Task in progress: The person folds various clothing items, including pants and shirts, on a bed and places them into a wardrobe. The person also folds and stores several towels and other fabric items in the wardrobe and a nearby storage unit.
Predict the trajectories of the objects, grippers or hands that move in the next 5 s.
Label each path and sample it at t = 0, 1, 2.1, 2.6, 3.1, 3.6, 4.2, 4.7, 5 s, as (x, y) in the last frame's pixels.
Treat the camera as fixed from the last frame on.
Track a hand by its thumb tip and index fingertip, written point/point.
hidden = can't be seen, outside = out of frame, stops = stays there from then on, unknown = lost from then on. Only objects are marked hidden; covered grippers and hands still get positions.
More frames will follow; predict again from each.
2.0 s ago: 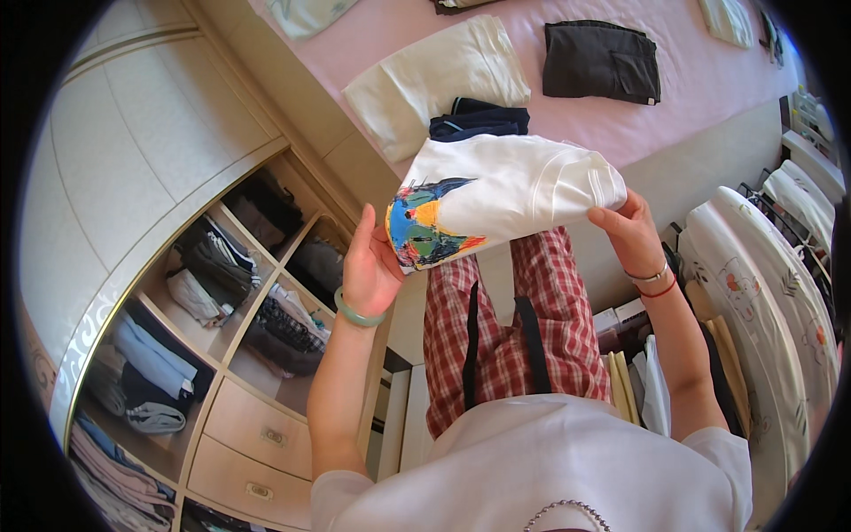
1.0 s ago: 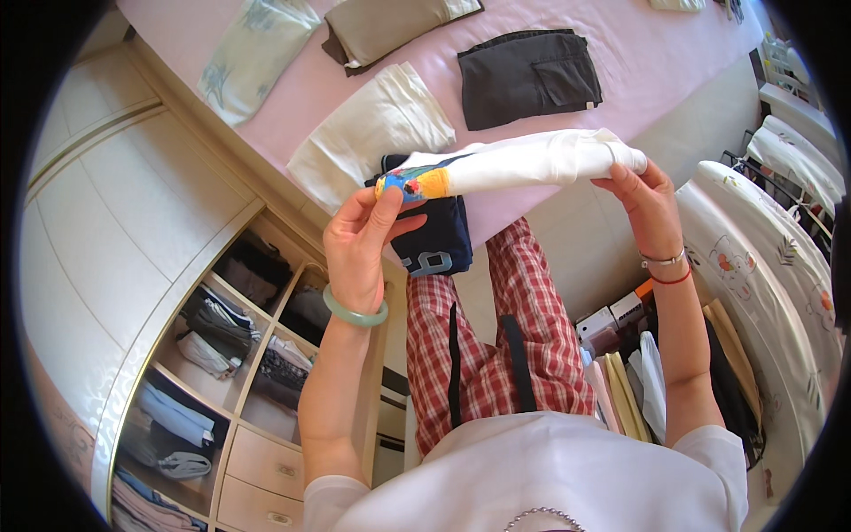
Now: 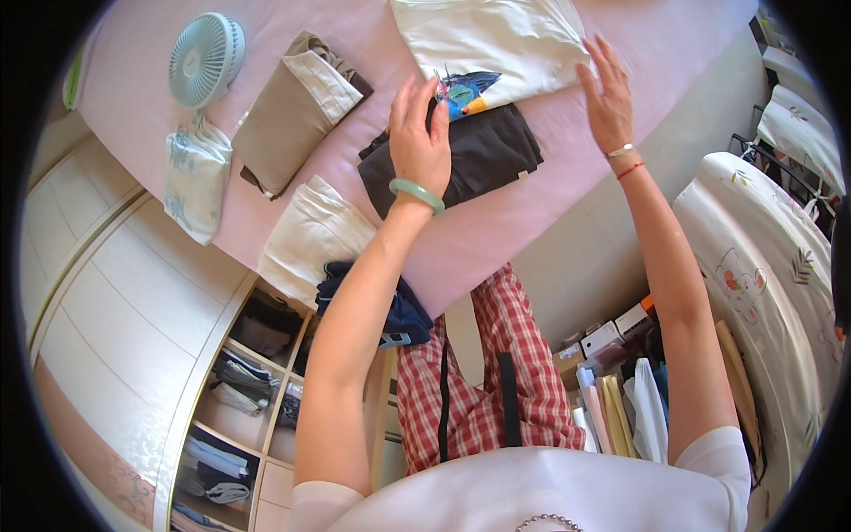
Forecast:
white T-shirt with colorful print: (492, 47) (485, 56) (454, 27) (445, 43) (483, 34) (502, 169) (462, 282) (458, 306) (461, 310)
right hand: (574, 67)/(585, 41) (512, 46)/(515, 3) (497, 49)/(494, 6) (465, 54)/(462, 26) (464, 49)/(476, 27) (547, 187)/(521, 164) (495, 289)/(475, 267) (492, 322)/(475, 301) (499, 323)/(482, 304)

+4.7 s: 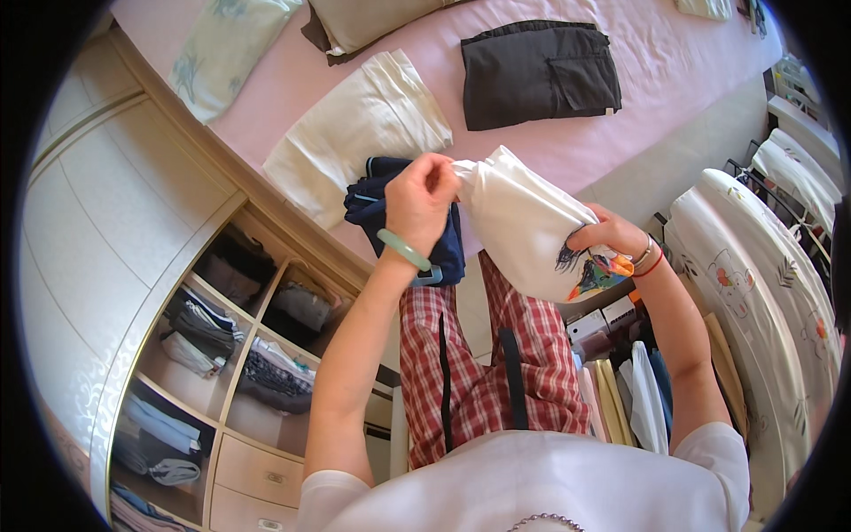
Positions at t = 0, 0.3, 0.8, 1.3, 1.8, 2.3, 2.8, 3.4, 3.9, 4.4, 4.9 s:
white T-shirt with colorful print: (535, 223) (537, 228) (538, 226) (542, 229) (543, 216) (542, 94) (534, 84) (525, 82) (513, 89) (517, 86) (517, 96)
folded dark gray pants: (540, 74) (540, 74) (540, 74) (540, 74) (540, 74) (540, 74) (540, 74) (540, 74) (540, 74) (540, 74) (523, 40)
left hand: (450, 166)/(454, 165) (452, 164)/(455, 175) (468, 163)/(475, 174) (451, 156)/(468, 164) (441, 154)/(504, 164) (482, 85)/(469, 80) (474, 72)/(464, 78) (529, 93)/(518, 55) (507, 102)/(497, 66) (464, 87)/(427, 63) (484, 98)/(467, 97)
right hand: (571, 244)/(544, 226) (575, 248)/(550, 232) (578, 250)/(552, 232) (584, 250)/(558, 232) (615, 162)/(575, 191) (618, 89)/(608, 62) (608, 46)/(606, 48) (537, 79)/(543, 39) (535, 85)/(538, 49) (585, 78)/(598, 53) (569, 81)/(564, 89)

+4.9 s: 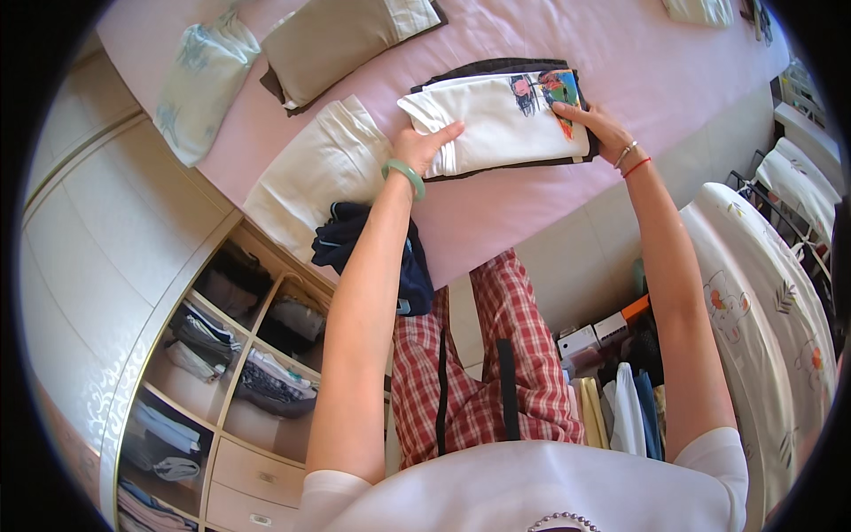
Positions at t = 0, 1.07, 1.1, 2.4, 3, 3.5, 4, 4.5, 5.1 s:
white T-shirt with colorful print: (499, 122) (236, 344) (231, 351) (182, 341) (195, 356) (191, 333) (189, 357) stops
folded dark gray pants: (499, 68) (189, 343) (185, 351) (183, 367) (182, 369) (190, 359) (188, 369) stops
navy garment with number 6: (352, 246) (352, 246) (352, 246) (352, 246) (352, 246) (352, 246) (352, 246) (419, 246) (423, 243)
folded cream cloth: (319, 173) (319, 173) (319, 173) (319, 173) (319, 173) (319, 173) (319, 173) (319, 173) (347, 153)
left hand: (463, 127)/(447, 123) (262, 334)/(256, 330) (259, 341)/(253, 338) (174, 345)/(176, 337) (206, 313)/(183, 324) (192, 340)/(195, 345) (203, 313)/(197, 311) (414, 249)/(382, 224) (316, 201)/(303, 201)
right hand: (555, 105)/(552, 111) (223, 339)/(197, 316) (215, 347)/(188, 328) (192, 362)/(183, 344) (186, 340)/(180, 323) (222, 332)/(211, 315) (256, 307)/(247, 281) (418, 205)/(404, 164) (456, 111)/(481, 98)

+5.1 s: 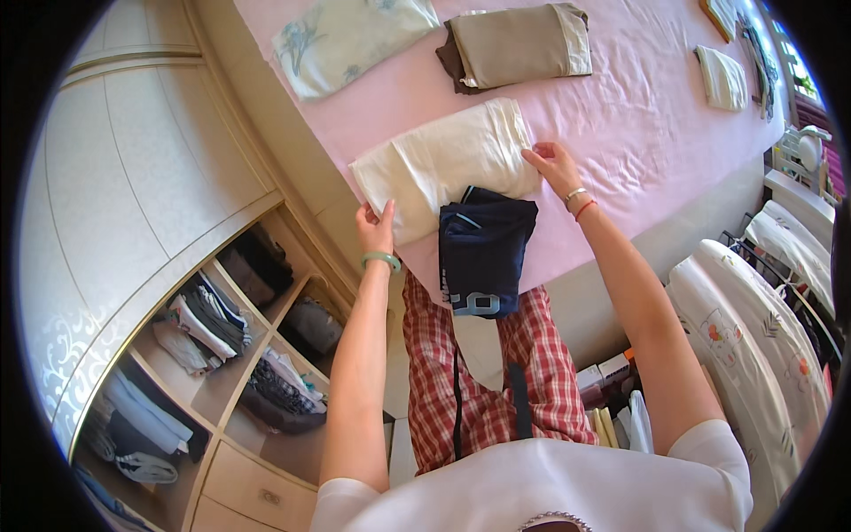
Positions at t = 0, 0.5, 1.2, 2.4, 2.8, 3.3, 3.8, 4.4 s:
folded cream cloth: (445, 162) (434, 153) (428, 158) stops
left hand: (391, 201)/(369, 201) (389, 194)/(386, 193) (390, 226)/(391, 227) (483, 277)/(460, 261) (456, 275)/(465, 275) (461, 304)/(472, 290) (425, 293)/(456, 278) (455, 286)/(443, 276)
right hand: (523, 153)/(538, 148) (494, 163)/(500, 153) (513, 162)/(512, 158) (515, 236)/(513, 220) (517, 219)/(513, 218) (522, 218)/(519, 211) (525, 221)/(521, 216) (527, 231)/(525, 221)

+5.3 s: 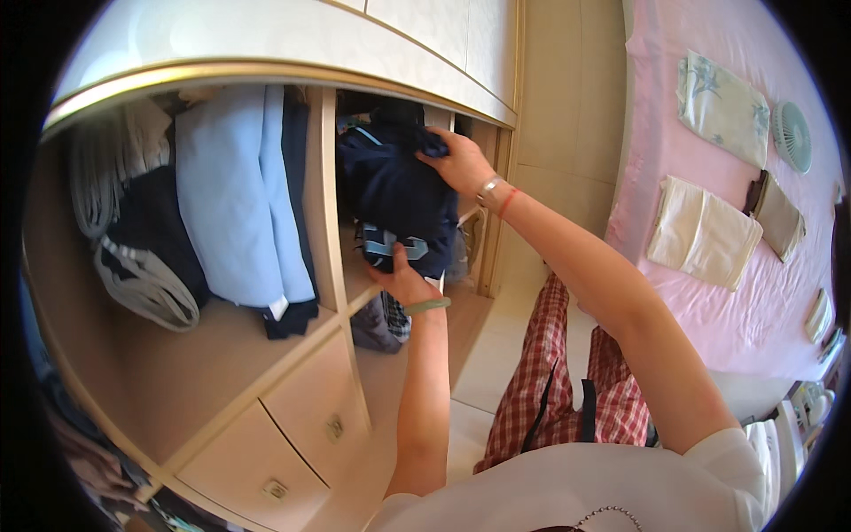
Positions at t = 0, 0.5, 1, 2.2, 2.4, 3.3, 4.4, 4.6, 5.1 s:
navy garment with number 6: (402, 197) (371, 180) (355, 206) (363, 169) (353, 169) stops
folded cream cloth: (703, 233) (703, 233) (703, 233) (703, 233) (703, 233) (697, 230) (697, 276) (696, 276) (704, 281)
left hand: (398, 244)/(369, 248) (344, 215)/(332, 231) (357, 191)/(342, 170) (350, 147)/(328, 142) (418, 161)/(393, 147) (649, 218)/(615, 203) (650, 241)/(633, 243) (643, 239)/(626, 241) (736, 194)/(716, 186)
right hand: (415, 155)/(424, 129) (370, 122)/(383, 108) (337, 180)/(322, 161) (481, 208)/(485, 179) (524, 201)/(520, 180) (718, 255)/(724, 254) (719, 276)/(716, 279) (727, 269)/(720, 271) (784, 229)/(771, 228)

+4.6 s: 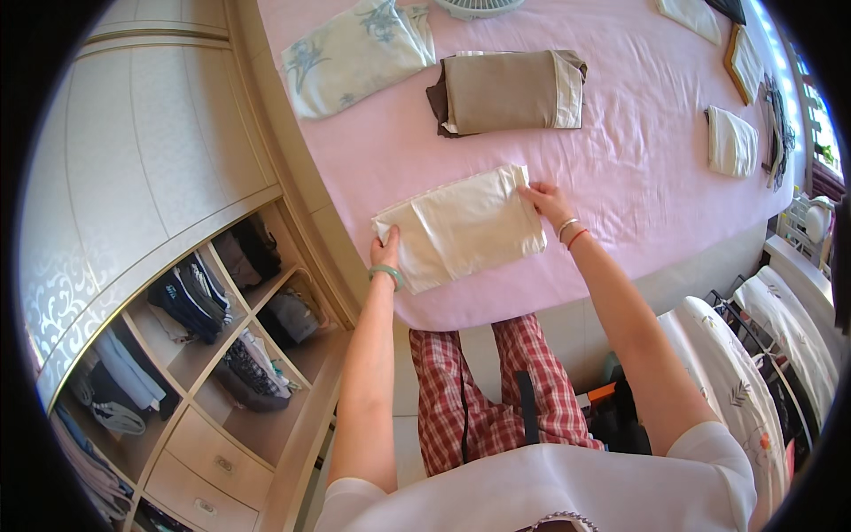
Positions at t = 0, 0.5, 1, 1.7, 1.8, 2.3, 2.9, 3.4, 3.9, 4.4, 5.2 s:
folded cream cloth: (460, 227) (473, 225) (473, 225) (473, 225) (473, 225) (452, 226) (466, 245) (469, 242) (468, 245) (466, 252) (466, 252)
folded khaki and brown pants bundle: (509, 92) (509, 93) (514, 94) (506, 104) (504, 104) (504, 105) (504, 105) (504, 105) (504, 105) (508, 105) (419, 180)
left hand: (395, 225)/(391, 233) (443, 111)/(434, 119) (481, 106)/(458, 105) (467, 113)/(445, 115) (449, 127)/(432, 130) (409, 254)/(400, 262) (412, 265)/(411, 256) (409, 274)/(409, 272) (403, 244)/(394, 230) (468, 114)/(447, 120) (370, 212)/(352, 215)
right hand: (521, 185)/(522, 191) (572, 85)/(567, 96) (546, 97)/(553, 101) (547, 92)/(551, 97) (552, 101)/(554, 106) (495, 224)/(507, 219) (523, 226)/(526, 230) (520, 237)/(529, 232) (547, 191)/(546, 195) (566, 93)/(561, 98) (476, 174)/(483, 154)

